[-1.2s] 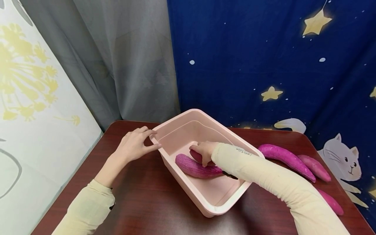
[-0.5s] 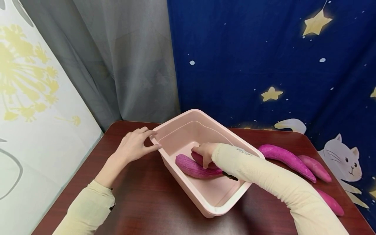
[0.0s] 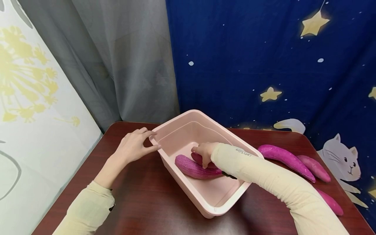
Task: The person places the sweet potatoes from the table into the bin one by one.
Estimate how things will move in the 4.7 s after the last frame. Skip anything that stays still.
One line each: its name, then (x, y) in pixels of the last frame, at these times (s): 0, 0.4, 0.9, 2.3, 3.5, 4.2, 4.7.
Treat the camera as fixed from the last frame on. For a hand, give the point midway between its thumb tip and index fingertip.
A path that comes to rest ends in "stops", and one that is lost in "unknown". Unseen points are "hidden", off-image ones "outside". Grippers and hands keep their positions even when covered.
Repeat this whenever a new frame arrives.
right hand: (194, 160) (195, 160) (195, 160) (195, 147) (229, 148) (259, 154) (275, 159)

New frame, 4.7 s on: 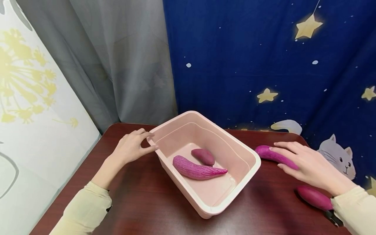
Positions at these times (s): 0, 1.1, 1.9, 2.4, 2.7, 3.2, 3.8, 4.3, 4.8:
right hand: (270, 159) (273, 152) (269, 149) (270, 152) (272, 153) (273, 154) (272, 156) (272, 156) (272, 152)

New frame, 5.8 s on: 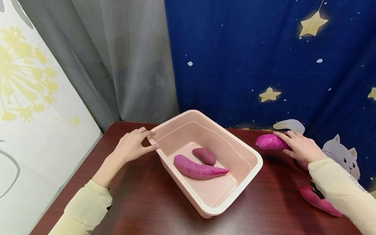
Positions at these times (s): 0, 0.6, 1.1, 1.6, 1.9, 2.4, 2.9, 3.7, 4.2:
long curved magenta sweet potato: (286, 146) (290, 138) (290, 131) (282, 127) (270, 124) (248, 122) (223, 124) (200, 127) (197, 130)
right hand: (277, 142) (285, 136) (286, 129) (277, 124) (267, 121) (246, 120) (221, 122) (195, 124) (190, 127)

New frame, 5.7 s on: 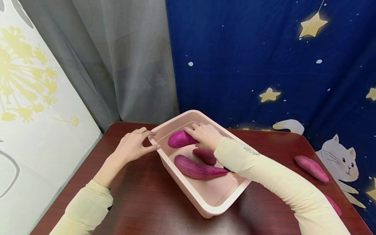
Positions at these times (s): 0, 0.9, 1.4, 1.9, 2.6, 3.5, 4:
long curved magenta sweet potato: (194, 138) (198, 148) (200, 150) (201, 152) (205, 154) stops
right hand: (186, 138) (190, 147) (192, 150) (192, 153) (188, 148) (189, 142) (197, 140)

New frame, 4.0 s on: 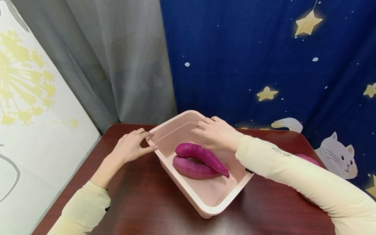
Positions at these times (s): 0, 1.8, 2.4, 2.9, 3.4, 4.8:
right hand: (193, 140) (235, 134) (252, 136) (265, 142) (275, 152) (296, 187)

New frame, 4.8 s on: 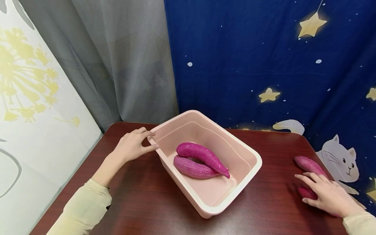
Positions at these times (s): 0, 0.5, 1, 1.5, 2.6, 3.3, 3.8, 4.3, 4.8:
reddish tapered sweet potato: (318, 200) (318, 200) (318, 200) (317, 200) (301, 180) (300, 170) (301, 163) (300, 153) (294, 141)
right hand: (296, 189) (301, 197) (304, 199) (304, 198) (287, 177) (288, 168) (288, 160) (285, 150) (283, 141)

